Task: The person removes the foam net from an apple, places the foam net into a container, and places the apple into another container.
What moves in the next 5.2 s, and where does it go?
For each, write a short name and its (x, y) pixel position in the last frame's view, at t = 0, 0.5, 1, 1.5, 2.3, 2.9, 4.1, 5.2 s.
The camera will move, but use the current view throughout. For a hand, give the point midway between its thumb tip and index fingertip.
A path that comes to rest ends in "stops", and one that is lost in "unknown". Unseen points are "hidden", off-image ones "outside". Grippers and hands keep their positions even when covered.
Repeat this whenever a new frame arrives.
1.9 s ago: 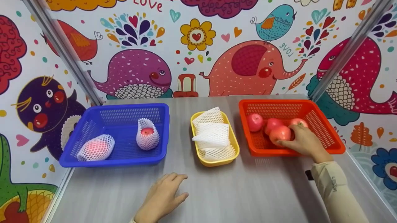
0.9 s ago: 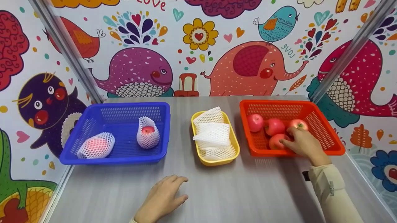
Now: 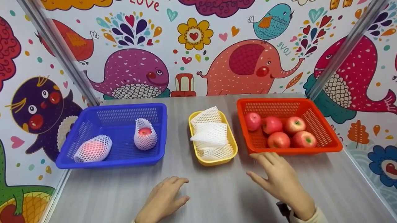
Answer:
pink streaked apple: (93, 150) (93, 150) (93, 150) (93, 150) (99, 148) (105, 133) (196, 187) (212, 193)
white foam net: (94, 149) (94, 149) (94, 149) (94, 149) (102, 147) (108, 132) (199, 187) (214, 194)
left hand: (188, 192) (185, 188) (152, 154) (101, 140) (99, 152) (106, 136) (195, 190) (211, 194)
right hand: (249, 167) (243, 172) (245, 173) (243, 180) (241, 188) (239, 188) (237, 191) (223, 194)

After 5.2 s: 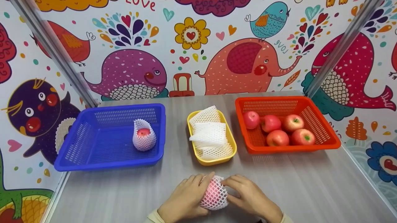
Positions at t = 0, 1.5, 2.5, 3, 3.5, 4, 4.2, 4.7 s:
pink streaked apple: (212, 193) (223, 193) (228, 194) stops
white foam net: (214, 193) (215, 193) (215, 132) (214, 142) (210, 142) stops
left hand: (210, 194) (203, 197) (203, 135) (206, 152) (203, 149) (189, 176) (185, 184) (186, 184)

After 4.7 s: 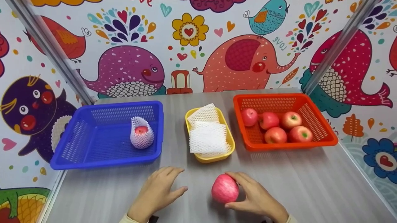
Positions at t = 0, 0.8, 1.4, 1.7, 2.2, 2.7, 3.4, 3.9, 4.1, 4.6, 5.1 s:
pink streaked apple: (225, 189) (260, 129) (256, 130) stops
left hand: (185, 182) (183, 185) (182, 188) (183, 188) (181, 186) (183, 187) (180, 182) (140, 144) (131, 144) (143, 140) (140, 140)
right hand: (226, 191) (259, 132) (256, 133) (256, 133) (256, 139) (247, 160) (239, 174) (238, 176) (238, 177) (236, 180) (233, 184)

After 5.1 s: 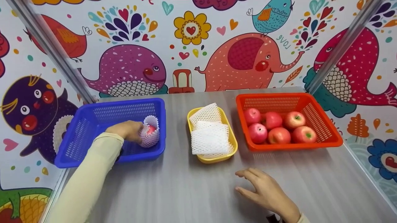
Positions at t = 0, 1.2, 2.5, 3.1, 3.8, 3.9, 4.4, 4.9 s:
bright red apple: (149, 134) (147, 130) (163, 154) (189, 182) (193, 185) (194, 186) (200, 187) (211, 189)
white foam net: (150, 131) (153, 127) (174, 155) (200, 182) (203, 185) (206, 186) (211, 187) (220, 189)
left hand: (142, 140) (146, 134) (167, 156) (191, 183) (193, 186) (195, 187) (203, 189) (210, 189)
right hand: (235, 186) (233, 188) (230, 190) (230, 192) (227, 191) (225, 191) (223, 193) (220, 196)

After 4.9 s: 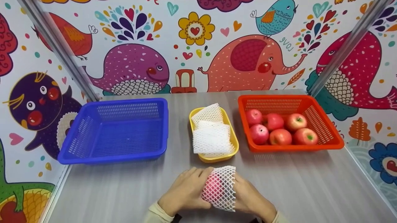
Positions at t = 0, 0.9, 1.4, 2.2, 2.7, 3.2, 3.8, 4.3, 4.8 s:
bright red apple: (212, 187) (221, 188) (223, 187) (230, 185) (235, 185) stops
white foam net: (221, 188) (224, 189) (224, 189) (219, 185) (207, 166) (213, 108) (215, 118) stops
left hand: (210, 188) (209, 191) (206, 192) (195, 192) (185, 170) (194, 120) (199, 123) (193, 131) (188, 182)
right hand: (221, 195) (224, 192) (226, 190) (233, 188) (237, 187) stops

